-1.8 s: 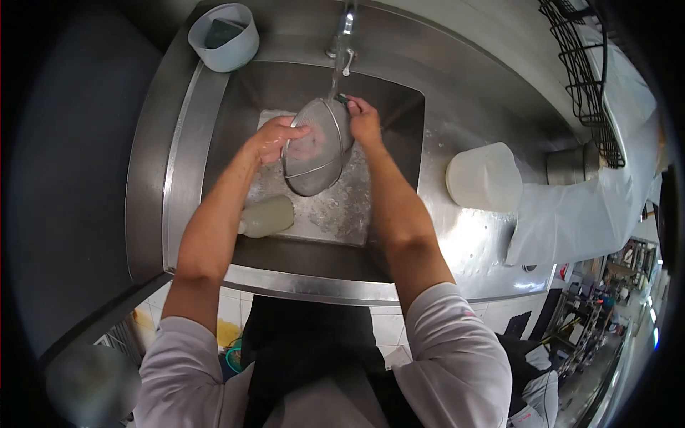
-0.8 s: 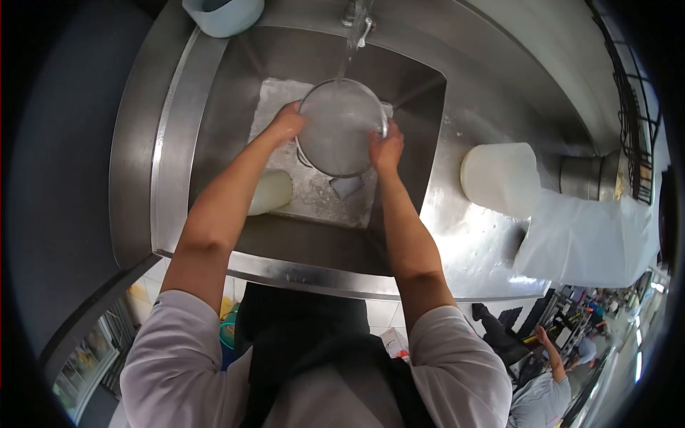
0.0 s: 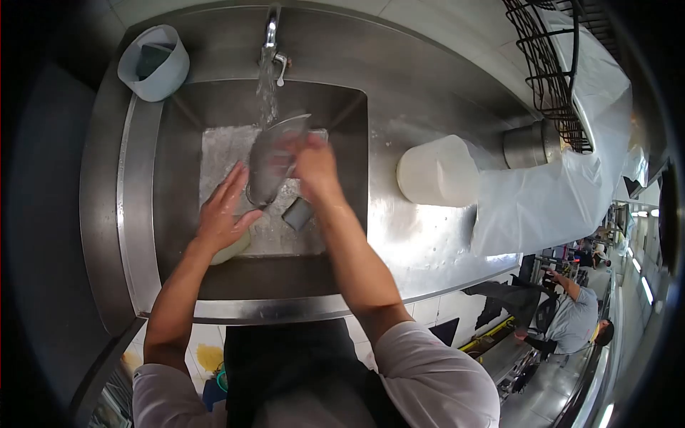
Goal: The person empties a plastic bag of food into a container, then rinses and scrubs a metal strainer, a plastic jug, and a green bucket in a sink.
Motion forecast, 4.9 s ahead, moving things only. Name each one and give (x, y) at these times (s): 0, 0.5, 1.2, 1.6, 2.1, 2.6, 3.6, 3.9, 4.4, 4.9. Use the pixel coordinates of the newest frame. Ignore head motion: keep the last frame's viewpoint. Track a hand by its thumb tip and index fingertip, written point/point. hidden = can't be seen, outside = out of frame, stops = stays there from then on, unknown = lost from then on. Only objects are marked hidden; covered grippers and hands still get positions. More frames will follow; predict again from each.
round metal mesh strainer: (275, 158) (393, 95) (406, 106) stops
cut-open plastic jug with white cap: (230, 246) (219, 247) (244, 210) (274, 186) (291, 165) (281, 158) (264, 156) (249, 181) (204, 178) (230, 215)
soapy gray-green scouring pad: (298, 214) (298, 214) (292, 220) (295, 219) (440, 169) (440, 174) (440, 183) (335, 172) (237, 186) (236, 152)
left hand: (250, 203)/(244, 168) (217, 261)/(207, 247) (230, 222)/(224, 209) (263, 204)/(258, 193) (291, 155)/(282, 153) (281, 141)/(276, 146) (260, 133)/(261, 145) (223, 154)/(234, 173) (196, 148)/(216, 170) (213, 164)/(227, 192)
right hand: (293, 143)/(286, 138) (369, 131)/(370, 128) (296, 224)/(289, 213) (289, 225)/(296, 221) (438, 182)/(456, 168) (407, 216)/(413, 203) (437, 193)/(442, 164) (320, 190)/(334, 155) (238, 201)/(228, 184) (233, 166)/(229, 149)

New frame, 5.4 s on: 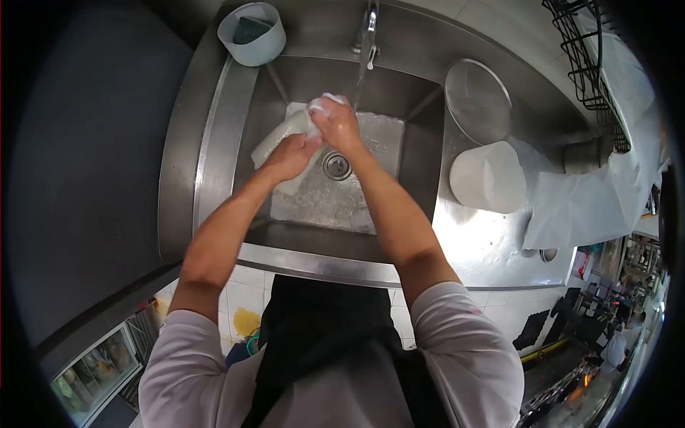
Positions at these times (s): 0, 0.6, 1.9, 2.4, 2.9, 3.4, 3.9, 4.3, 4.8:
cut-open plastic jug with white cap: (286, 143) (292, 122) (318, 151) (323, 133) (327, 151) (346, 147) (336, 137) (341, 144) (358, 147)
soapy gray-green scouring pad: (325, 105) (311, 132) (352, 129) (350, 122) (347, 114) (410, 129) (470, 150) (510, 168) (504, 179)
left hand: (316, 139)/(309, 152) (291, 105)/(289, 116) (297, 138)/(292, 140) (305, 117)/(321, 111) (316, 129)/(333, 122) (336, 145)/(345, 144) (303, 139)/(313, 138) (311, 131)/(313, 139) (326, 115)/(336, 117)
right hand: (316, 112)/(314, 106) (303, 135)/(314, 114) (347, 135)/(352, 120) (349, 142)/(340, 137) (347, 127)/(341, 111) (356, 151)/(364, 139) (361, 168)/(374, 172) (512, 176)/(518, 168) (509, 181)/(510, 162)

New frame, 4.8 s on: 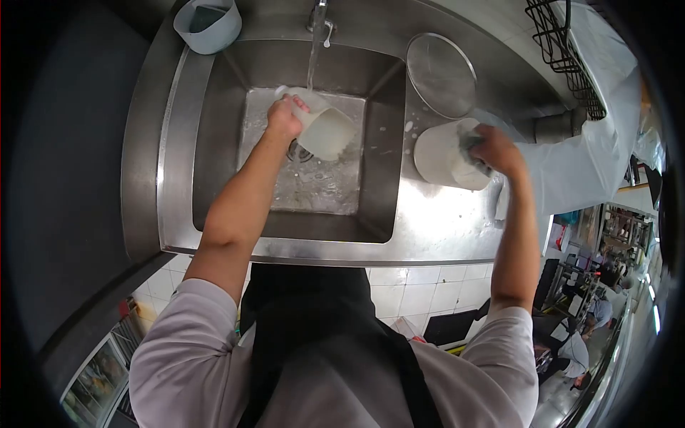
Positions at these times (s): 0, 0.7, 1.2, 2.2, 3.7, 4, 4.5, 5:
cut-open plastic jug with white cap: (318, 125) (318, 129) (313, 132) (299, 120) (303, 133) (312, 133) (311, 137) (305, 121)
soapy gray-green scouring pad: (471, 148) hidden hidden (296, 146) (288, 155) (297, 153) (314, 151) (333, 149)
left hand: (285, 95)/(294, 97) (275, 106)/(283, 117) (278, 98)/(282, 110) (263, 97)/(269, 109) (264, 123)/(271, 132) (280, 122)/(292, 129) (282, 117)/(286, 131) (272, 118)/(283, 129)
right hand: (476, 150)/(476, 131) (291, 142)/(294, 133) (299, 107)/(281, 115) (290, 153)/(286, 146) (289, 120)/(280, 119) (289, 116)/(287, 112) (288, 124)/(291, 115) (334, 123)/(326, 111)

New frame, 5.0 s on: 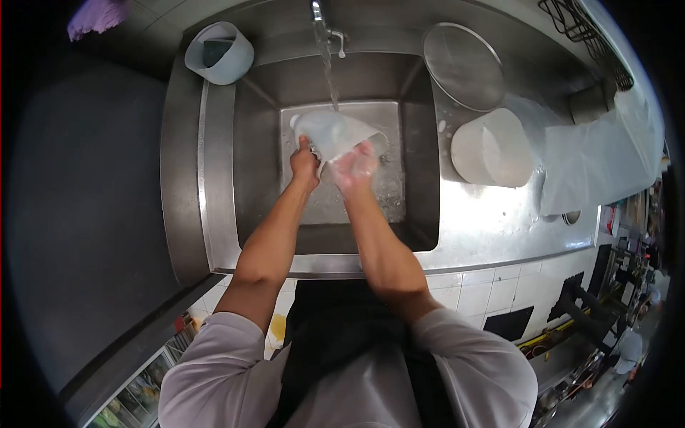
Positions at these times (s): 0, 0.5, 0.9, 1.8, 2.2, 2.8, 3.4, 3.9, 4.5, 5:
cut-open plastic jug with white cap: (335, 136) (328, 131) (310, 152) (340, 170) (318, 160) (336, 159) (317, 151) (328, 154) (327, 157) (337, 168)
soapy gray-green scouring pad: (364, 163) (332, 158) (327, 165) (319, 176) (315, 182) (326, 165) (338, 148) (357, 117) (371, 138) (369, 133)
left hand: (302, 137)/(315, 146) (312, 142)/(322, 145) (279, 129)/(309, 139) (301, 156)/(323, 155) (286, 145)/(311, 141) (306, 147)/(324, 146) (282, 145)/(303, 138) (288, 148)/(315, 145) (275, 137)/(284, 130) (324, 146)/(326, 155)
right hand: (361, 136)/(351, 125) (327, 151)/(327, 144) (327, 183)/(327, 180) (305, 172)/(305, 163) (317, 199)/(308, 191) (315, 170)/(312, 156) (337, 159)/(333, 140) (341, 119)/(345, 115) (368, 121)/(362, 125) (376, 135)/(373, 132)

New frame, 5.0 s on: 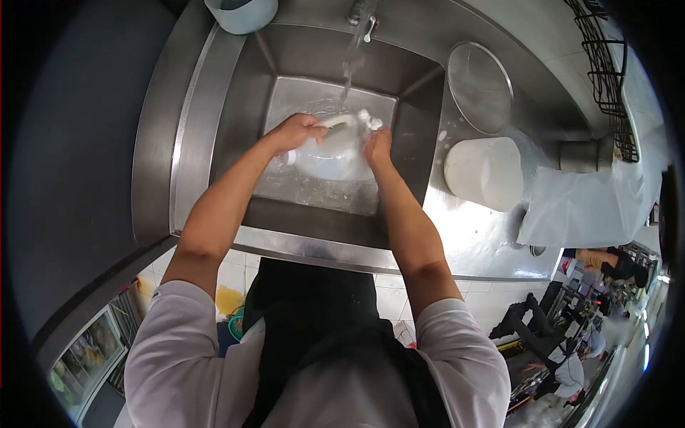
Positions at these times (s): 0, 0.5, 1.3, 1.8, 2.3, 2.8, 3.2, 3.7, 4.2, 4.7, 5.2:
cut-open plastic jug with white cap: (330, 150) (326, 117) (348, 105) (335, 105) (333, 92) (328, 81) (311, 74) (334, 87) (329, 120) (329, 83) (361, 101)
soapy gray-green scouring pad: (369, 123) (343, 146) (505, 175) hidden hidden hidden hidden hidden hidden hidden hidden
left hand: (327, 124)/(324, 134) (315, 95)/(323, 106) (354, 77)/(357, 82) (326, 79)/(331, 76) (309, 75)/(314, 73) (308, 71)/(313, 67) (344, 78)/(346, 80) (334, 135)/(331, 123) (242, 178)/(243, 169) (202, 165)/(204, 155) (229, 159)/(232, 150)
right hand: (376, 126)/(373, 123) (330, 143)/(343, 126) (505, 166)/(513, 169) (343, 62)/(340, 66) (335, 65)/(333, 67) (341, 46)/(336, 47) (332, 42)/(326, 45) (340, 103)/(328, 118) (354, 90)/(337, 96) (355, 57)/(345, 64) (392, 124)/(379, 106)

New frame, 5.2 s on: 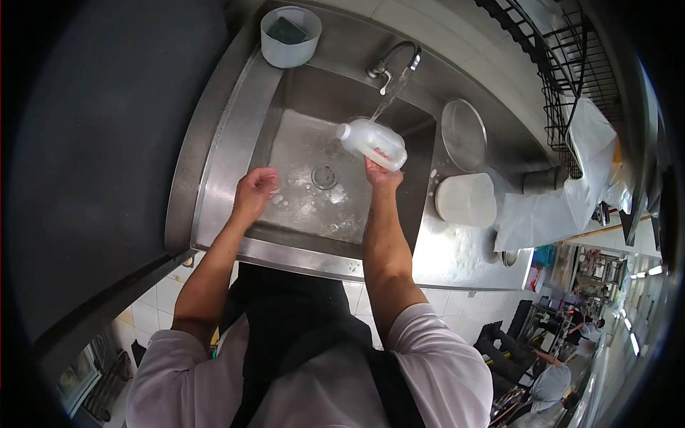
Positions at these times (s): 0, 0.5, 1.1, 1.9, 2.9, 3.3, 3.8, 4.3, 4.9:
cut-open plastic jug with white cap: (374, 143) (366, 136) (360, 161) (367, 163) (331, 147) (356, 118) (348, 114) (342, 102) (341, 113)
left hand: (275, 179)/(274, 172) (301, 179)/(299, 173) (283, 191)/(280, 185) (322, 168)/(320, 160) (324, 130)/(326, 132) (365, 119)/(364, 112) (371, 132)/(364, 131) (363, 137)/(366, 128) (317, 162)/(314, 154)
right hand: (397, 163)/(388, 149) (387, 144)/(374, 139) (376, 162)/(368, 171) (366, 135)/(360, 142) (360, 111)/(363, 113) (373, 94)/(367, 94) (379, 98)/(370, 97) (368, 112)/(363, 114) (366, 114)/(361, 115)

